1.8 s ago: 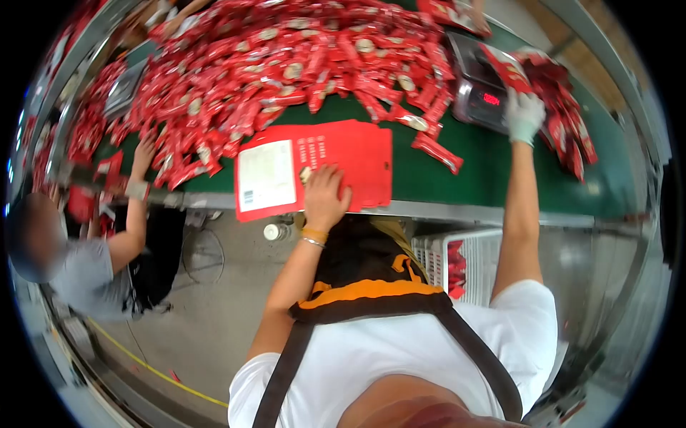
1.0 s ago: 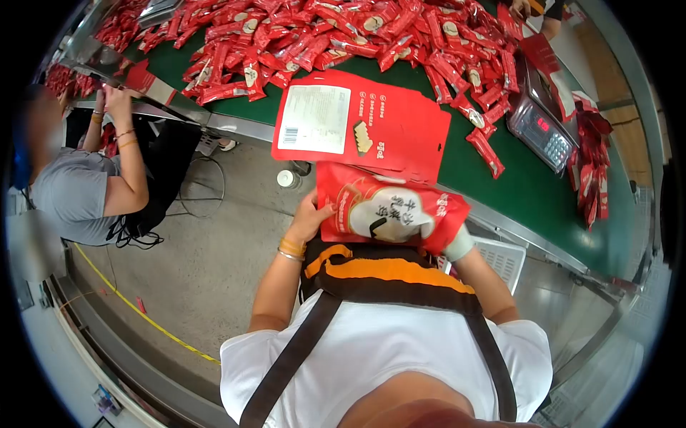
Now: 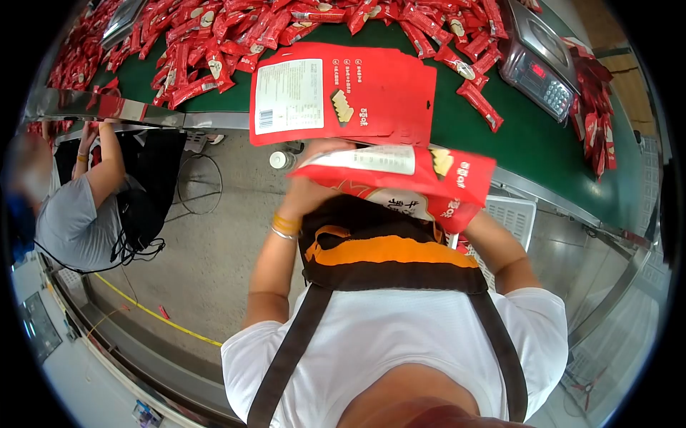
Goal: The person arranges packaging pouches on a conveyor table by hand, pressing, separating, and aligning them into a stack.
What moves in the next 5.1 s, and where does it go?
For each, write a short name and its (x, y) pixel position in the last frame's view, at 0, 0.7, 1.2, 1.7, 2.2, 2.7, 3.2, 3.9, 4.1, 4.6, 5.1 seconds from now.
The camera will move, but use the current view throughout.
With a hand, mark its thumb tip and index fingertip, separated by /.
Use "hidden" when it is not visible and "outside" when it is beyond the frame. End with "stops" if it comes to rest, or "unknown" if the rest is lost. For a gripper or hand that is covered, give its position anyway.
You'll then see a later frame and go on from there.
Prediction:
red packaging pouch: (394, 182) (381, 100) (382, 98) (372, 94) (376, 97) (377, 92) (371, 90) (369, 83) (377, 89) (377, 97) (374, 93)
handful of red snack packets: hidden hidden hidden hidden hidden hidden hidden outside (478, 89) (476, 114) hidden
left hand: (353, 180)/(348, 145) (347, 88)/(346, 60) (352, 91)/(347, 64) (354, 87)/(351, 60) (363, 80)/(353, 57) (366, 81)/(358, 62) (364, 82)/(354, 60) (366, 82)/(353, 59) (366, 82)/(356, 60) (365, 80)/(357, 56) (367, 84)/(361, 54)
right hand: (393, 198)/(382, 171) (421, 124)/(417, 102) (448, 109)/(443, 107) (376, 75)/(370, 71) (452, 97)/(444, 90) (444, 32)/(453, 15) outside outside (479, 102)/(487, 71) (475, 137)/(483, 111) (384, 95)/(379, 82)

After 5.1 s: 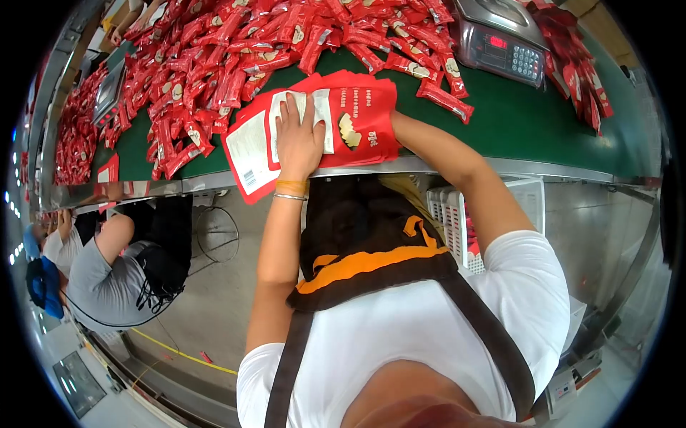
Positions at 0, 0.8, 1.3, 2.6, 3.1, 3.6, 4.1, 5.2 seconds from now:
red packaging pouch: (336, 123) (332, 122) (329, 122) (519, 24) (519, 27) (519, 23) (551, 253) hidden
left hand: (320, 120)/(307, 93) (323, 120)/(312, 94) (326, 118)/(319, 94) (360, 142)/(348, 121) (361, 141)/(350, 121) (358, 140)/(349, 122) (359, 140)/(353, 122) (339, 140)/(333, 121)
right hand: (344, 122)/(337, 111) (345, 118)/(342, 106) (339, 125)/(337, 113) (547, 42)/(527, 39) (527, 110)/(522, 109) (540, 24)/(535, 25) (561, 253)/(560, 255) (485, 165)/(480, 159)

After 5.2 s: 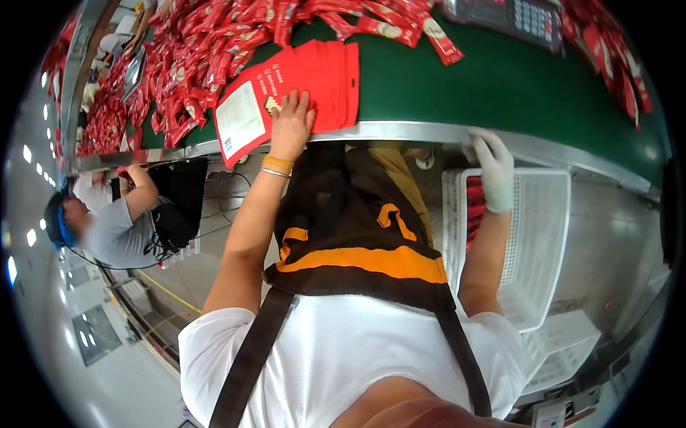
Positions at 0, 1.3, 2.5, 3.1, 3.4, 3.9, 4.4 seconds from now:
red packaging pouch: (270, 105) (269, 106) (294, 97) (298, 96) (297, 95) (296, 95) (290, 97)
handful of red snack packets: hidden hidden hidden (430, 36) (429, 29) outside (350, 75)
left hand: (310, 109)/(304, 90) (306, 104)/(307, 103) (288, 57)/(289, 41) (278, 78)/(261, 56) stops
right hand: (475, 138)/(469, 131) (397, 70)/(387, 39) (311, 95)/(304, 87) (312, 102)/(306, 93) (432, 40)/(446, 15) (402, 8)/outside (340, 86)/(323, 71)

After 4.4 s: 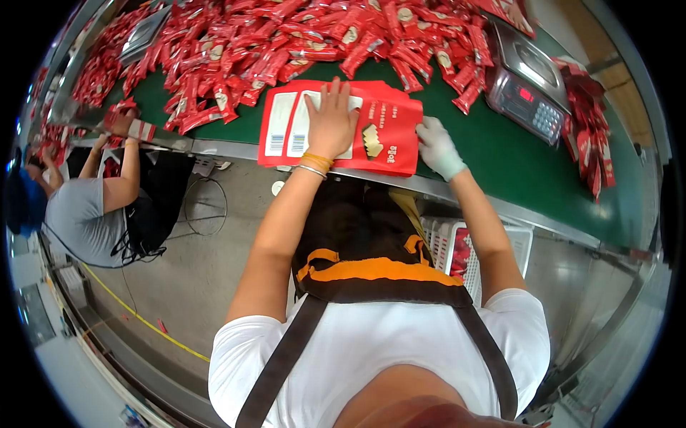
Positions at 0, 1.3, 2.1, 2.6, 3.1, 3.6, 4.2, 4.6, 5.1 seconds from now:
red packaging pouch: (357, 131) (339, 119) (358, 133) (358, 128) (352, 131) (347, 125) (335, 112) (336, 119) (352, 126)
handful of red snack packets: hidden (303, 33) (432, 147) hidden hidden hidden hidden hidden hidden
right hand: (403, 138)/(395, 120) (313, 44)/(303, 23) (436, 158)/(435, 132) (388, 141)/(379, 130) (372, 130)/(363, 118) (419, 127)/(413, 125) outside (428, 46)/(432, 31) (415, 134)/(417, 130)

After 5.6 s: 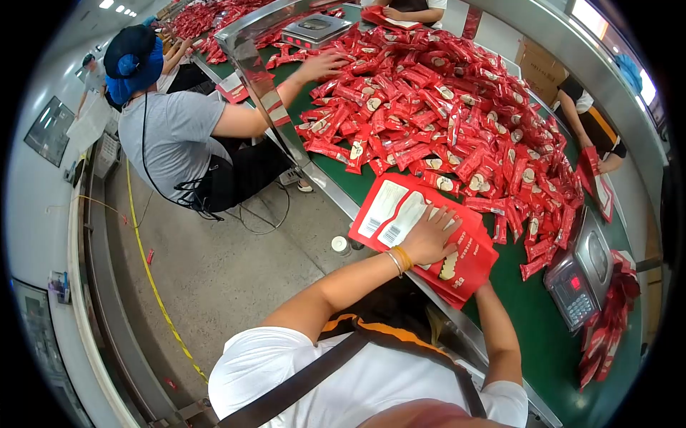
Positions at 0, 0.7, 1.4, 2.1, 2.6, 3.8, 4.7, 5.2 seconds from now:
red packaging pouch: (437, 244) (440, 246) (600, 272) (599, 281) hidden (433, 398) hidden hidden
red packaging pouch: (379, 208) (379, 208) (379, 208) (379, 208) (379, 208) (379, 208) (419, 223) (415, 224)
left hand: (454, 243)/(458, 215) (476, 225)/(472, 222) (458, 278)/(466, 260) (457, 278)/(462, 262) (456, 274)/(460, 261) (436, 250)/(446, 237) (445, 268)/(449, 251) (445, 268)/(449, 251)
right hand: (445, 251)/(445, 238) (496, 259)/(498, 247) (600, 284)/(593, 291) (555, 348)/(547, 344) (611, 300)/(611, 300) (433, 398)/(426, 398) (421, 165)/(424, 139) (448, 168)/(460, 149)

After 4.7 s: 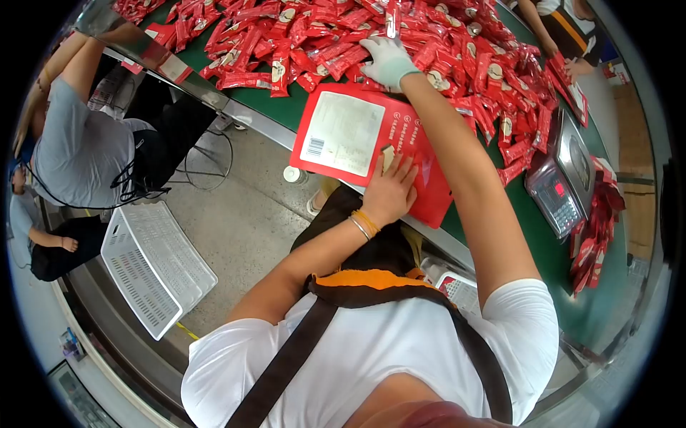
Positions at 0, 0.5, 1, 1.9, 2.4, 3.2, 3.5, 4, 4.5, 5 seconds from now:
red packaging pouch: (370, 139) (366, 140) (375, 147) (373, 142) (349, 129) (356, 134) (383, 169) (399, 168) (393, 160) (395, 163)
handful of red snack packets: hidden hidden hidden (489, 186) (436, 167) (430, 189) hidden hidden hidden hidden
left hand: (413, 185)/(414, 164) (412, 184)/(413, 164) (413, 180)/(413, 165) (421, 148)/(412, 135) (397, 149)/(393, 145) (410, 153)/(412, 148) (470, 213)/(466, 207) (408, 125)/(405, 125) (391, 135)/(390, 107) (393, 131)/(391, 104)
right hand: (361, 69)/(360, 40) (395, 68)/(407, 46) (443, 76)/(448, 60) (483, 203)/(495, 186) (433, 178)/(436, 157) (429, 192)/(431, 165) (418, 180)/(416, 159) (404, 176)/(398, 159) (392, 179)/(386, 162) (458, 150)/(465, 123)

